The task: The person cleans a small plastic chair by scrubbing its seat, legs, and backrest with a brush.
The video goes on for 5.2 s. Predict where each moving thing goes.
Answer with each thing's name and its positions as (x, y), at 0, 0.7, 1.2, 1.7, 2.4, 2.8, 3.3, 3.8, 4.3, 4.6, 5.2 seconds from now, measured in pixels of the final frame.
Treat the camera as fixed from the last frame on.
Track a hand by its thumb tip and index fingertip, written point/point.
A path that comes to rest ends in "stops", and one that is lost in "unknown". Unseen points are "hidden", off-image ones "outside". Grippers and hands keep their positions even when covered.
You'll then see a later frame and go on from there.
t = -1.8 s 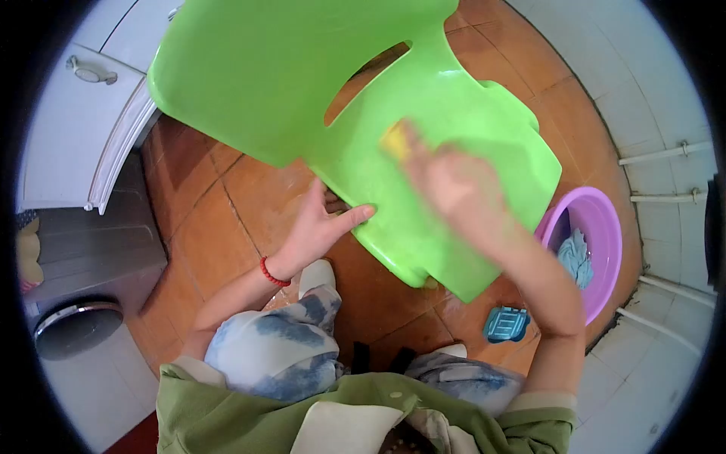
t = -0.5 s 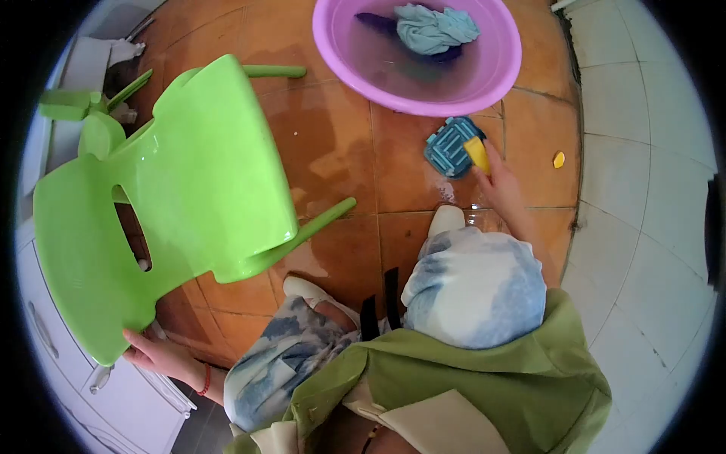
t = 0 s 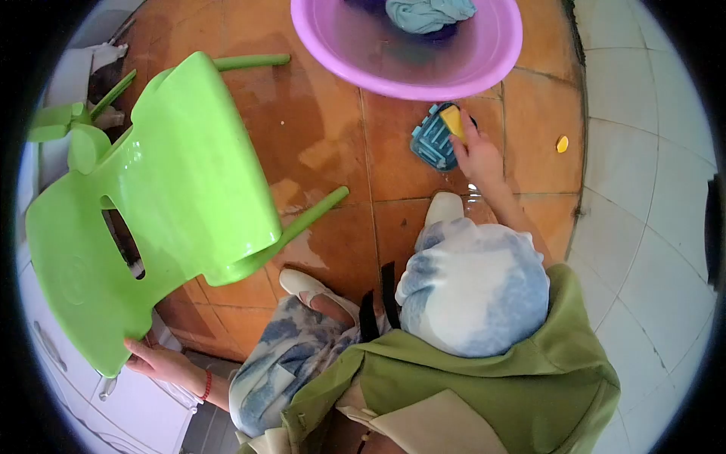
small green plastic chair: (147, 216) (150, 227) (135, 254) (131, 266) (127, 275) (127, 275) (118, 288) (120, 287) (100, 294) (103, 294) (93, 293)
yellow scrub brush: (455, 123) (463, 128) (310, 49) (120, 177) (144, 221) (155, 234) (85, 357) (85, 358) (103, 380) (41, 300) hidden
teal soap dish: (440, 138) (434, 157) (311, 174) (126, 236) stops
left hand: (125, 342)/(120, 336) (130, 343)/(119, 341) (132, 345)/(123, 343) (133, 340)/(125, 340) (211, 265)/(177, 250) (207, 265)/(176, 252) (113, 354)/(101, 369) (115, 346)/(109, 353) (117, 349)/(115, 357) (118, 343)/(120, 350) (117, 339)/(126, 348)
right hand: (453, 143)/(466, 110) (460, 149)/(471, 140) (336, 92)/(348, 67) (128, 184)/(113, 157) (146, 213)/(139, 202) (142, 227)/(159, 219) (99, 350)/(71, 354) (89, 352)/(73, 349) (108, 374)/(97, 380) unknown

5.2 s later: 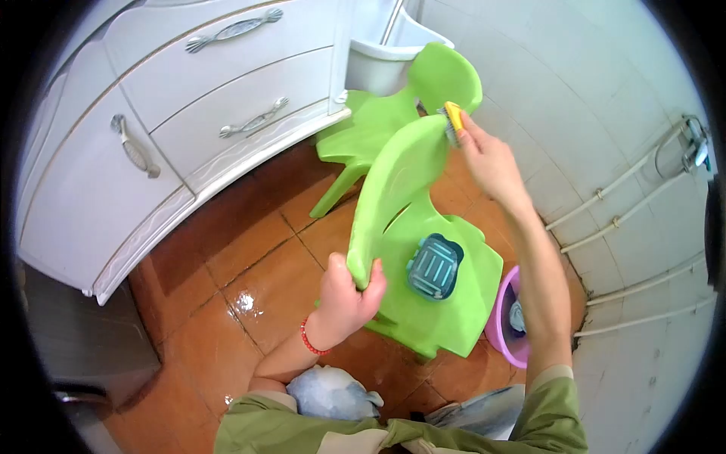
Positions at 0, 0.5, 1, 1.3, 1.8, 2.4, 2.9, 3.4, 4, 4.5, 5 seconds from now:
small green plastic chair: (411, 227) (410, 235) (409, 239) (401, 240) (402, 246) (404, 230) (402, 229) (402, 240) (388, 239) stops
yellow scrub brush: (454, 123) (441, 129) (455, 141) (418, 131) (424, 172) (375, 270) (373, 288) (456, 232) (454, 247) (442, 273) (445, 269)
left hand: (381, 263)/(356, 269) (379, 267)/(359, 261) (375, 269)/(361, 245) (365, 273)/(349, 234) (383, 277)/(361, 231) (372, 293)/(370, 264) (327, 291)/(347, 265) (361, 279)/(365, 266) (429, 300)/(434, 289) (428, 290)/(427, 286) (425, 294)/(420, 282)
right hand: (463, 131)/(464, 109) (438, 154)/(455, 124) (433, 162)/(450, 136) (404, 166)/(423, 132) (413, 193)/(419, 160) (398, 286)/(380, 276) (398, 303)/(366, 298) (464, 248)/(462, 225) (470, 255)/(470, 249) (460, 278)/(465, 279) (470, 262)/(465, 274)

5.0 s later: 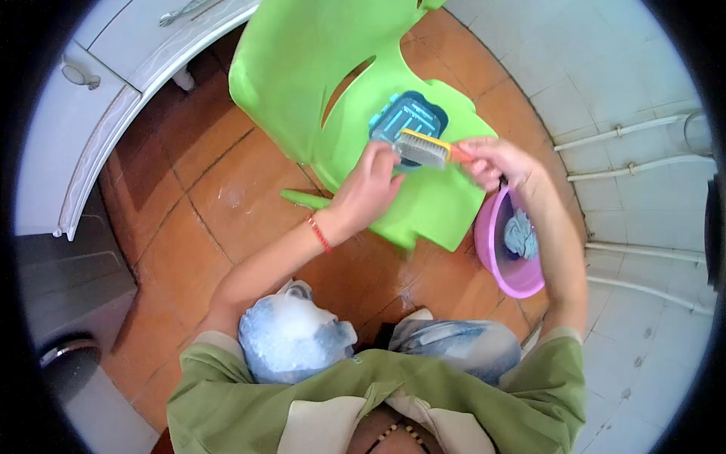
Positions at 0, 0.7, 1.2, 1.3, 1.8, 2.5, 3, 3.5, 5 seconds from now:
small green plastic chair: (357, 108) (348, 106) (351, 93) (351, 83) (353, 73) (346, 118) stops
yellow scrub brush: (429, 149) (366, 75) (272, 33) outside outside (288, 111) (320, 173) (321, 171) (328, 177)
left hand: (401, 179)/(393, 161) (300, 138)/(263, 103) (303, 135)/(284, 109) (301, 137)/(282, 110) (305, 138)/(286, 114) (238, 147)/(278, 118) (208, 127)/(283, 123) (210, 121)/(281, 122) (210, 119)/(279, 129)
right hand: (463, 143)/(455, 158) (403, 146)/(399, 78) (346, 78)/(299, 16) (352, 25)/outside outside (365, 156)/(290, 143) (370, 191)/(322, 184) (367, 192)/(326, 182) (362, 196)/(326, 182)

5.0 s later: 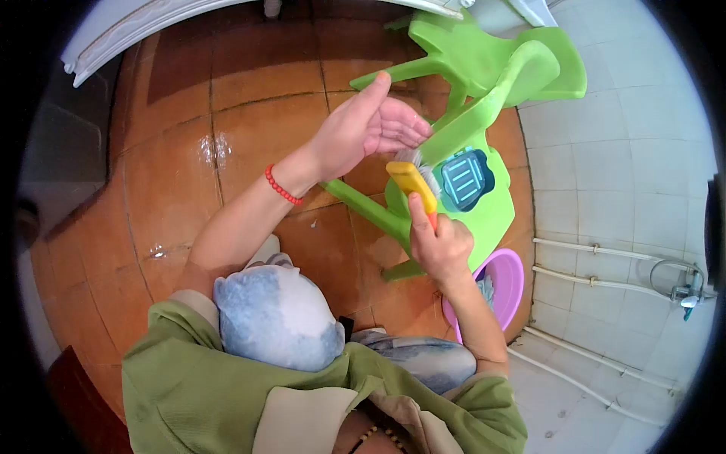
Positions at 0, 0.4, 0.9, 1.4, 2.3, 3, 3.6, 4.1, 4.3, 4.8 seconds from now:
small green plastic chair: (456, 148) (450, 151) (466, 152) (472, 156) (454, 162) (493, 149) (489, 134) (492, 127) (498, 127) (511, 132)
yellow scrub brush: (415, 185) (412, 184) (450, 153) (451, 154) (488, 174) (503, 136) (516, 113) (517, 103) (555, 50) (559, 57)
left hand: (375, 72)/(421, 127) (375, 71)/(422, 128) (373, 70)/(422, 130) (382, 77)/(422, 127) (428, 169)/(431, 144) (478, 141)/(461, 122) (478, 152)/(459, 132) (477, 155)/(455, 137) (462, 149)/(456, 132) (464, 149)/(457, 134)
right hand: (429, 214)/(420, 190) (431, 214)/(417, 190) (448, 198)/(449, 169) (447, 199)/(444, 173) (499, 212)/(486, 189) (486, 175)/(526, 117) (528, 147)/(518, 92) (525, 145)/(522, 89) (547, 85)/(552, 45) (558, 80)/(564, 58)

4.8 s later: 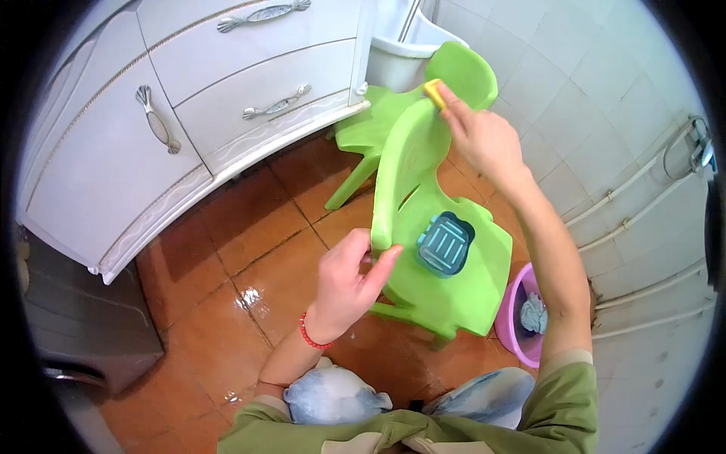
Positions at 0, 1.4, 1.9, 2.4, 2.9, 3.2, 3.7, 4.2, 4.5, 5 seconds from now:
small green plastic chair: (422, 210) (458, 195) (446, 223) (445, 229) (436, 214) (430, 217) (427, 219) (415, 225) (414, 223) (414, 216)
yellow scrub brush: (437, 94) (397, 162) (421, 153) (427, 111) (424, 106) (411, 123) (418, 103) (392, 173) (394, 147) (387, 234)
left hand: (393, 250)/(382, 241) (389, 240)/(375, 200) (387, 241)/(370, 204) (399, 238)/(382, 209) (398, 240)/(374, 223) (399, 241)/(376, 225) (397, 241)/(372, 226) (396, 243)/(370, 228) (397, 245)/(369, 229) (406, 248)/(381, 230)
right hand: (449, 117)/(443, 90) (413, 188)/(403, 146) (430, 184)/(420, 147) (428, 141)/(419, 106) (425, 145)/(412, 105) (424, 150)/(410, 110) (422, 139)/(407, 103) (420, 208)/(383, 169) (425, 177)/(385, 144) (421, 260)/(383, 226)

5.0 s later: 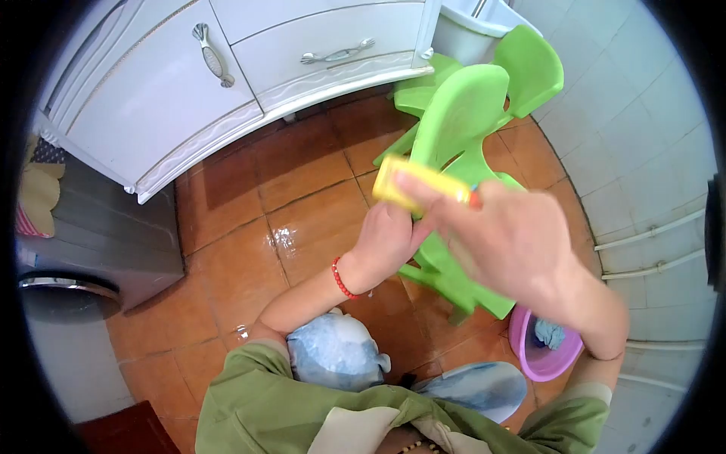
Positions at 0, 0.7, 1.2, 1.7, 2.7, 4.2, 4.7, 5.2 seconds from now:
yellow scrub brush: (420, 187) (435, 110) (420, 185) (431, 133) (430, 117) (399, 103) (401, 149) (397, 103)
left hand: (439, 213)/(418, 188) (433, 210)/(406, 201) (436, 215)/(411, 205) (436, 212)/(409, 201) (434, 214)/(410, 197) (434, 214)/(411, 204) (439, 211)/(412, 206) (434, 213)/(415, 198)
right hand: (448, 223)/(416, 178) (456, 147)/(425, 104) (460, 207)/(416, 165) (458, 171)/(418, 122) (452, 157)/(426, 115) (427, 129)/(405, 96) (425, 174)/(404, 144) (430, 115)/(415, 97)

